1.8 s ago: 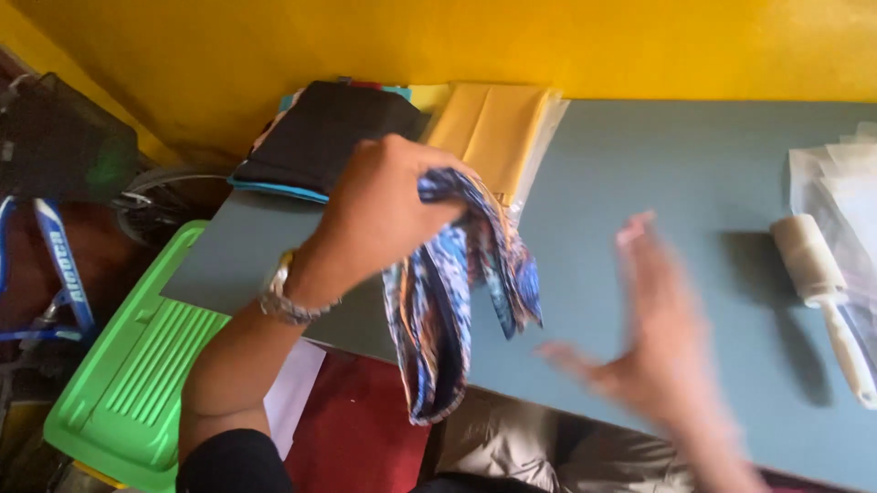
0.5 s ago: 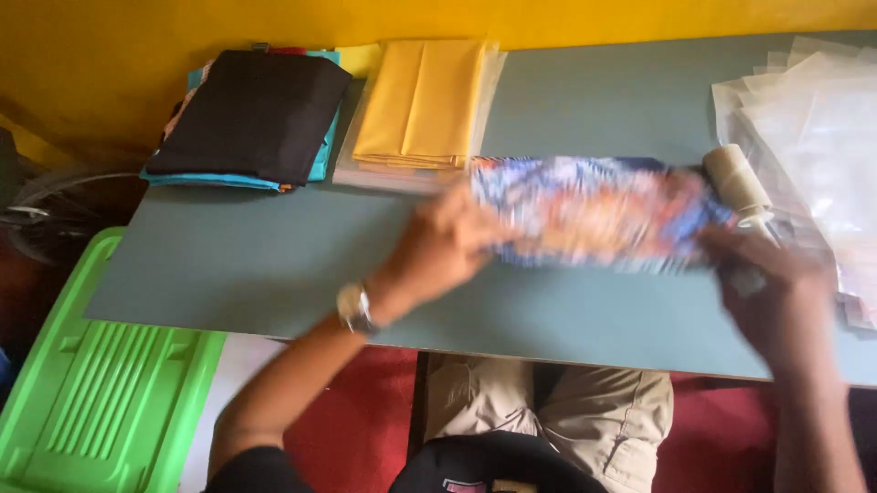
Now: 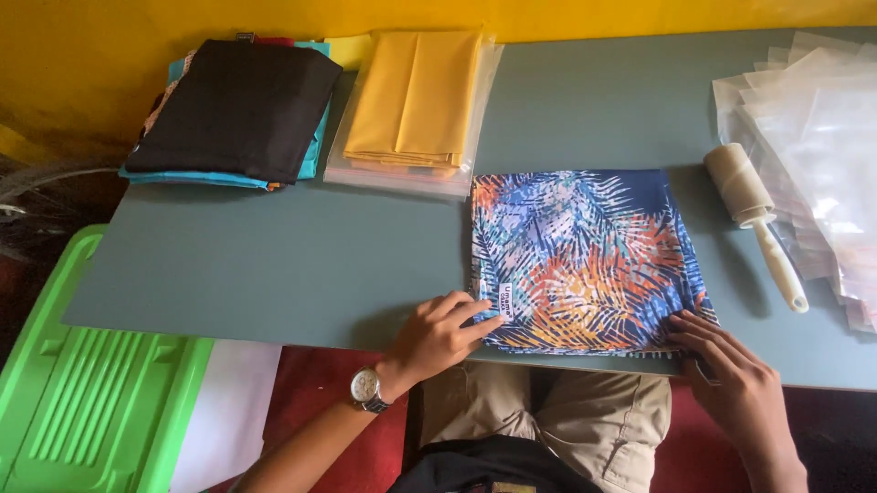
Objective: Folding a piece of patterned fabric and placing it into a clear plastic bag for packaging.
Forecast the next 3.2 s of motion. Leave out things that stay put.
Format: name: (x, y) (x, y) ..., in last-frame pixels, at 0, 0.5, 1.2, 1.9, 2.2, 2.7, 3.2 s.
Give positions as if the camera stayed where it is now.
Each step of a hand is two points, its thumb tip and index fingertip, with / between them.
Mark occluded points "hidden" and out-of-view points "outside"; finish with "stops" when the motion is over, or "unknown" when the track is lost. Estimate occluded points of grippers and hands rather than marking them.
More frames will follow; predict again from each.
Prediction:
blue and orange leaf-print fabric: (582, 260) (580, 263) (580, 262) (579, 269) (589, 270) (600, 272) (586, 276)
left hand: (472, 322)/(501, 318) (476, 346)/(496, 320) (499, 195)/(502, 182) (650, 191)/(657, 165) (657, 176)/(662, 173) (663, 196)/(658, 178) (630, 192)/(649, 168)
right hand: (683, 352)/(666, 341) (681, 378)/(662, 338) (685, 306)/(699, 280) (686, 304)/(700, 280) (689, 303)/(702, 280) (701, 231)/(701, 211) (666, 206)/(667, 189)

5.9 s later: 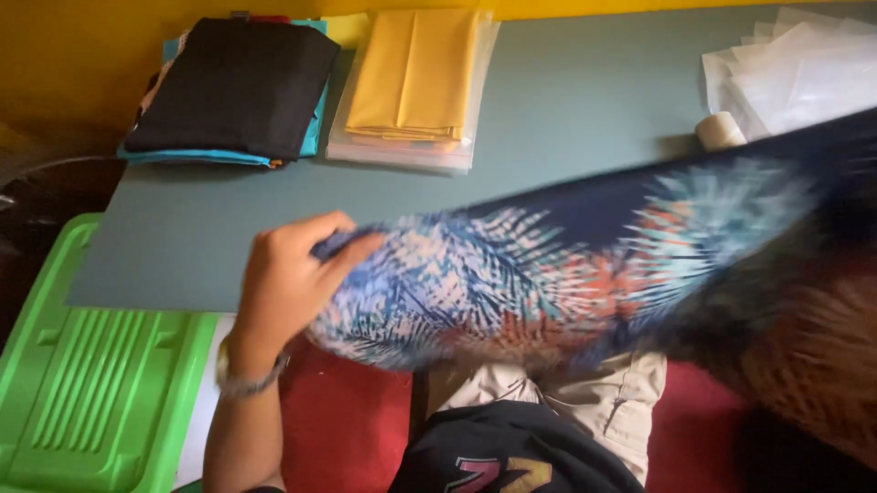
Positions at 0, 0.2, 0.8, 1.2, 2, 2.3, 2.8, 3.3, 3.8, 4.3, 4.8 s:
blue and orange leaf-print fabric: (617, 267) (578, 260) (543, 239) (538, 233) (548, 233) (549, 229) (550, 226) (543, 225) (536, 221) stops
cream lint roller: (721, 134) (721, 134) (721, 134) (721, 134) (721, 134) (721, 134) (721, 134) (747, 168) (606, 164) (645, 111) (660, 107)
left hand: (379, 242)/(358, 255) (399, 204)/(362, 227) (394, 218)/(368, 236) (392, 219)/(372, 218) (472, 256)/(431, 204) (558, 298)/(513, 227) (564, 318)/(517, 233) (558, 286)/(503, 210) (499, 240)/(444, 189) stops
right hand: (776, 122)/(785, 109) (668, 169)/(683, 158) (608, 132)/(619, 117) (616, 113)/(619, 92) (599, 152)/(621, 108) (627, 187)/(661, 143) (629, 192)/(663, 144) (730, 180)/(768, 150) (636, 203)/(634, 196) (650, 141)/(629, 97) (667, 127)/(653, 108)

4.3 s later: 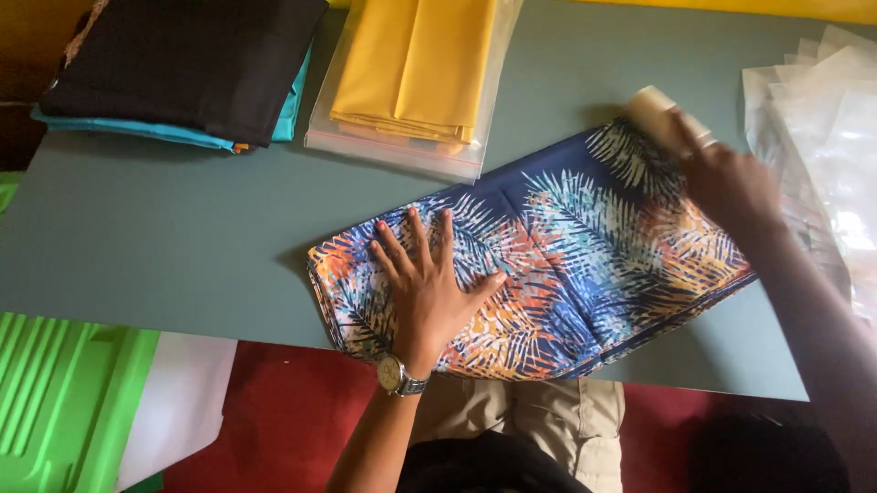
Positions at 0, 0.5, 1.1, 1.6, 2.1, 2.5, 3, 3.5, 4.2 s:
blue and orange leaf-print fabric: (548, 260) (550, 261) (548, 259) (546, 261) (547, 266) (550, 267) (556, 261) (598, 235) (594, 221)
cream lint roller: (689, 137) (707, 135) (740, 143) (759, 201) (791, 264) (778, 230) (784, 215) (785, 217) (642, 212)
left hand: (504, 276)/(444, 209) (506, 278)/(447, 211) (507, 279)/(449, 212) (508, 280)/(450, 213) (508, 283)/(449, 216) (507, 294)/(443, 231) (622, 306)/(657, 263) (673, 182)/(663, 115) (538, 125)/(555, 111)
right hand: (686, 171)/(671, 116) (710, 159)/(697, 133) (749, 164)/(730, 121) (763, 234)/(753, 194) (795, 299)/(802, 246) (781, 264)/(778, 209) (775, 231)/(805, 184) (775, 231)/(805, 189) (648, 237)/(640, 184)

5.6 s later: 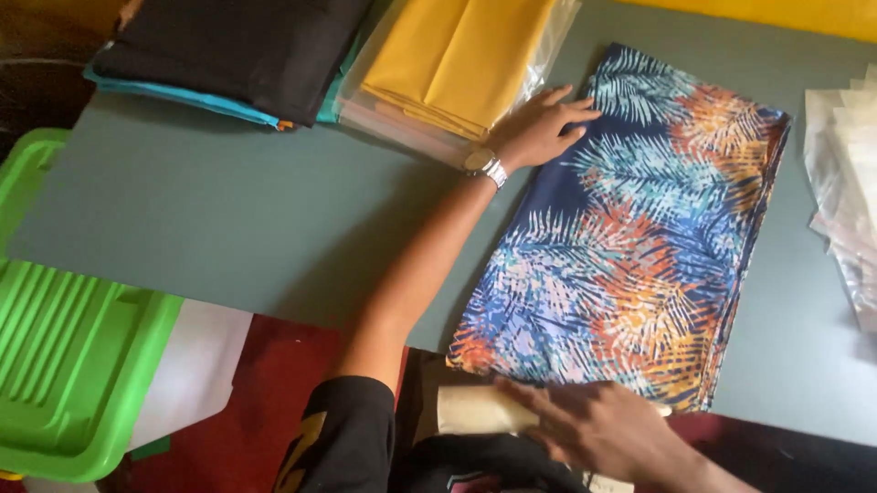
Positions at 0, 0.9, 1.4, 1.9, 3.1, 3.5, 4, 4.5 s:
blue and orange leaf-print fabric: (633, 230) (610, 225) (606, 223) (606, 211) (620, 225) (607, 238) (621, 245) (608, 241)
cream lint roller: (518, 411) (583, 425) (730, 289) (616, 434) (788, 334) (709, 229) (830, 170) (829, 185)
left hand: (586, 131)/(600, 113) (628, 173)/(638, 126) (670, 219)/(671, 144) (668, 224)/(674, 147) (670, 335)/(691, 260) (644, 394)/(665, 319) (621, 331)/(613, 272) (524, 215)/(504, 197)
right hand: (555, 425)/(535, 376) (612, 433)/(592, 383) (735, 317)/(743, 264) (664, 458)/(628, 393) (794, 370)/(803, 313) (723, 248)/(732, 199) (823, 173)/(848, 181) (700, 259)/(725, 275)

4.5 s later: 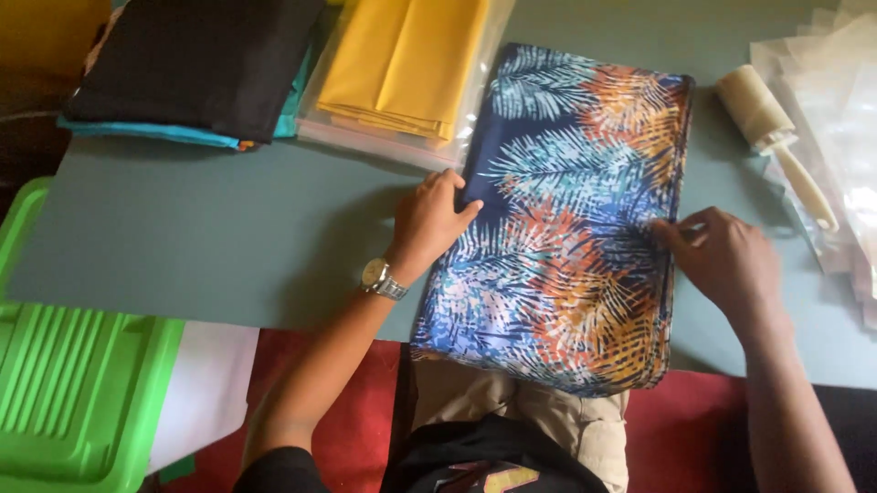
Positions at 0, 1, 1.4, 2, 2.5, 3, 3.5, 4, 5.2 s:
blue and orange leaf-print fabric: (562, 219) (571, 221) (565, 224) (590, 225) (644, 314) (665, 379) (655, 251) (632, 245) (607, 284)
left hand: (479, 204)/(459, 190) (476, 203)/(458, 173) (473, 207)/(463, 185) (476, 198)/(484, 181) (503, 244)/(504, 205) (483, 286)/(486, 271) (533, 149)/(519, 140) (503, 310)/(508, 303) (480, 344)/(485, 324)
right hand: (651, 225)/(681, 238) (679, 252)/(727, 222) (675, 253)/(709, 234) (723, 249)/(723, 225) (853, 264)/(833, 235) unknown

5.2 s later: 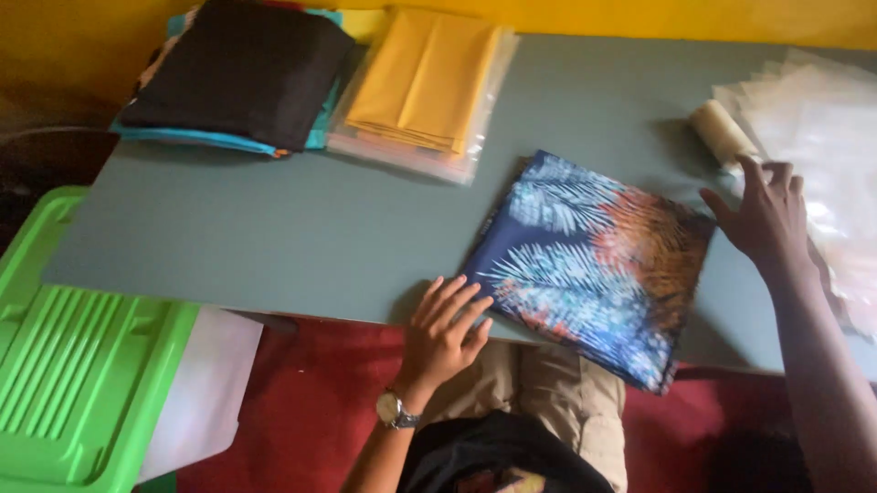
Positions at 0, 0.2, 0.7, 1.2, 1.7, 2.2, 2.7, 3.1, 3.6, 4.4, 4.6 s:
blue and orange leaf-print fabric: (596, 263) (586, 262) (569, 256) (569, 241) (570, 257) (570, 253) (578, 259) (579, 247) (582, 255) (595, 259) (588, 257)
cream lint roller: (737, 156) (741, 153) (749, 142) (545, 294) (574, 233) (608, 162) (559, 228) (551, 281) (688, 388) (722, 268) (761, 218)
left hand: (487, 318)/(491, 301) (473, 314)/(475, 297) (465, 315)/(467, 295) (465, 310)/(466, 298) (462, 306)/(469, 295) (464, 304)/(471, 292) (465, 304)/(472, 292) (464, 307)/(472, 295) (462, 306)/(473, 301) (587, 311)/(542, 242) (577, 313)/(536, 238)
right hand: (707, 197)/(741, 165) (712, 186)/(738, 162) (726, 152)/(749, 124) (557, 297)/(508, 290) (612, 220)/(578, 210) (582, 184)/(568, 147) (573, 219)/(541, 208) (561, 301)/(535, 259) (686, 410)/(656, 368) (723, 273)/(732, 228) (750, 228)/(767, 181)

